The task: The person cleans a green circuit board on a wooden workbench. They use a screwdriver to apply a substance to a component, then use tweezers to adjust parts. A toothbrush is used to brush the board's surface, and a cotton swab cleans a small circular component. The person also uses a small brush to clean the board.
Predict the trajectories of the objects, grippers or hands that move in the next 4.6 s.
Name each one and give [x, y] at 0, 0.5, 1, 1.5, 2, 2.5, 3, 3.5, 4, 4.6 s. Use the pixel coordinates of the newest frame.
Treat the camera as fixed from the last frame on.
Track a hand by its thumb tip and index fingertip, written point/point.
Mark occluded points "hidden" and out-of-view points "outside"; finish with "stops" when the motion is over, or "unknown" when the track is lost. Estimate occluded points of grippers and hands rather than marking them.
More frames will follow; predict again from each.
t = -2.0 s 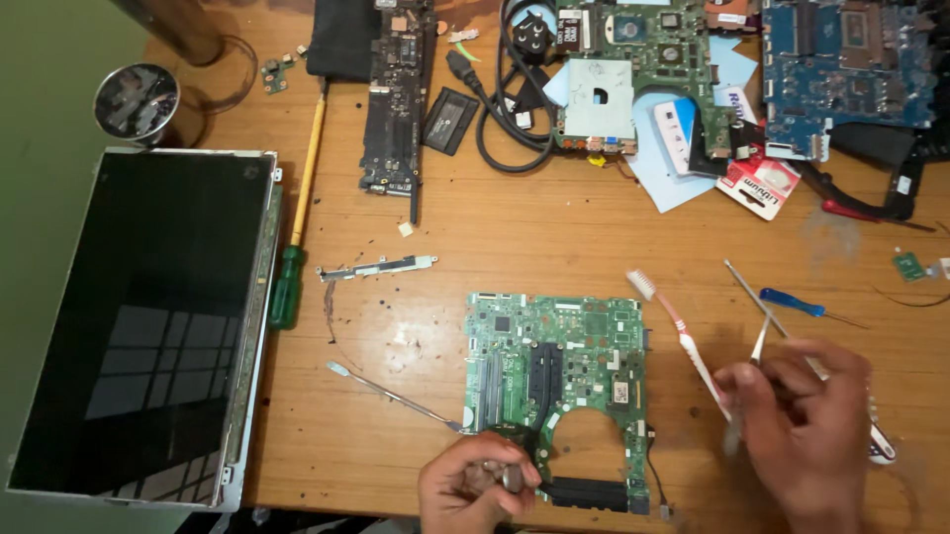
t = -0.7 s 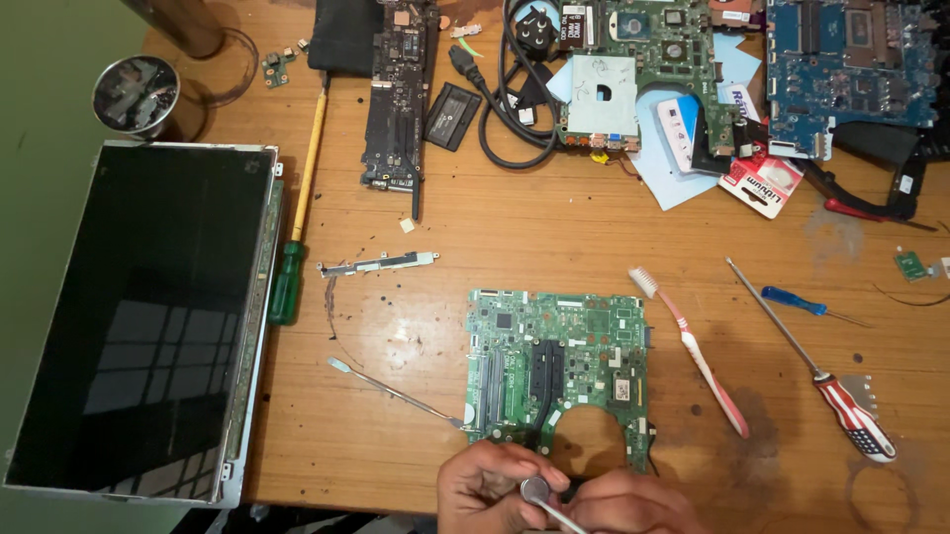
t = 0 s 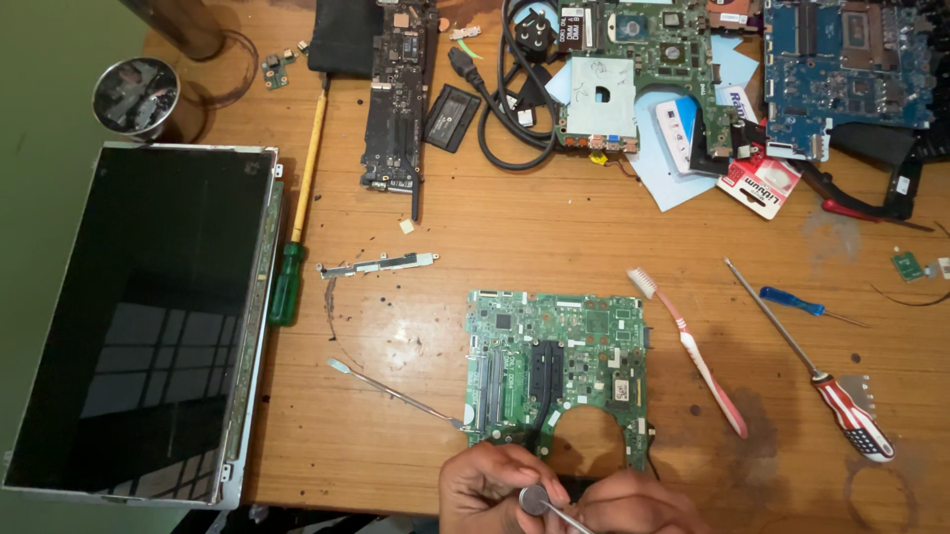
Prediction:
metal tweezers: [574, 524] [564, 526] [564, 526] [562, 526] [563, 526] [563, 525] [560, 526] [566, 524] [554, 522] [560, 514]
right hand: [572, 529]/[593, 524] [569, 525]/[591, 524] [571, 531]/[591, 525] [569, 529]/[591, 526] [560, 526]/[587, 526] [568, 528]/[590, 526] [565, 523]/[587, 523] [570, 523]/[591, 522] [570, 516]/[591, 521] [590, 516]/[596, 516]

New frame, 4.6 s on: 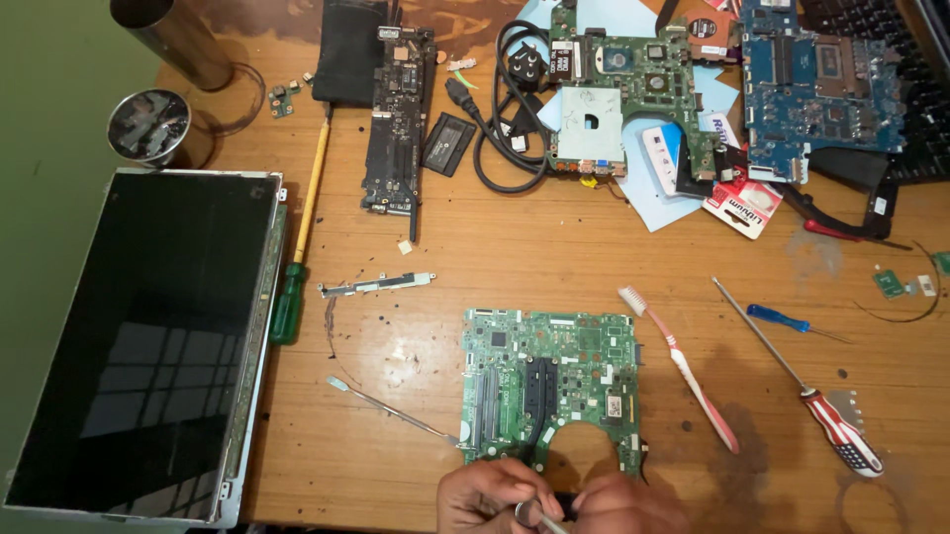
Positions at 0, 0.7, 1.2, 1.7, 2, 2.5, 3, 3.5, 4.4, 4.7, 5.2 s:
silver coin cell battery: [528, 512] [537, 508] [543, 508] hidden hidden hidden hidden [412, 487] hidden hidden [489, 469]
metal tweezers: [555, 527] [541, 523] [566, 510] hidden hidden hidden hidden [784, 411] [731, 385] stops
left hand: [522, 517]/[521, 489] [529, 510]/[528, 485] [534, 515]/[532, 485] [513, 496]/[535, 486] [520, 492]/[532, 487] [518, 496]/[533, 487] [517, 499]/[524, 472] [427, 487]/[418, 463] [473, 470]/[477, 457] [485, 468]/[479, 458] [493, 486]/[477, 474]
right hand: [584, 528]/[590, 529] [593, 510]/[592, 511] [620, 502]/[617, 496] [618, 481]/[618, 465] [621, 468]/[618, 456] [613, 463]/[617, 452] [609, 458]/[617, 447] [769, 399]/[770, 372] [651, 459]/[621, 450] [617, 479]/[591, 466] [615, 475]/[587, 460]

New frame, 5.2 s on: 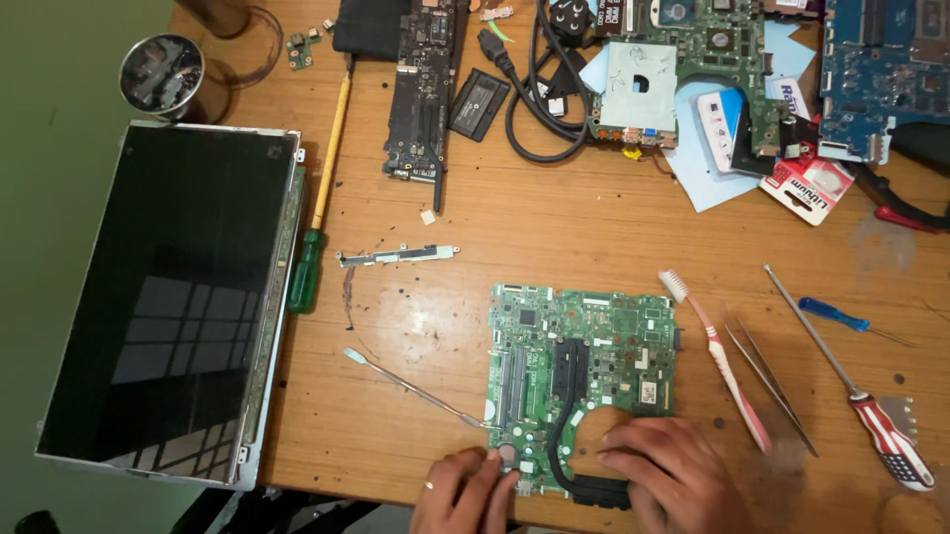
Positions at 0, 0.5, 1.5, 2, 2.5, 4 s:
pink and white toothbrush: [717, 353] [717, 353] [717, 353] [717, 353] [717, 353] [559, 357]
left hand: [511, 474]/[496, 461] [534, 479]/[507, 457] [487, 419]/[471, 401] [461, 433]/[446, 418] [455, 428]/[437, 419] [530, 406]/[526, 397]

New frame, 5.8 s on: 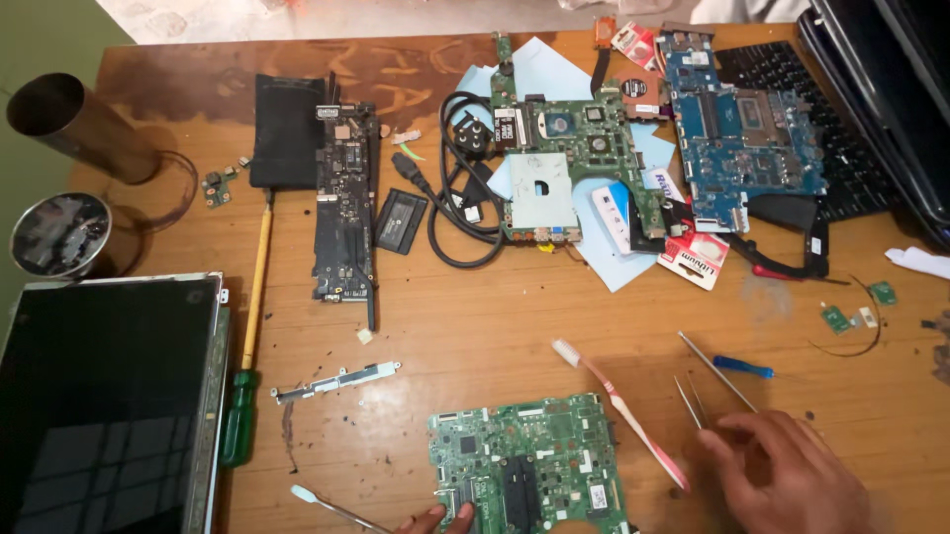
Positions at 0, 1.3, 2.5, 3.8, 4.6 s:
metal tweezers: [702, 427] [516, 481] [538, 493] [654, 533] [646, 529]
right hand: [701, 444]/[717, 415] [505, 485]/[510, 474] [509, 484]/[520, 476] [611, 510]/[616, 491] [599, 508]/[614, 501]

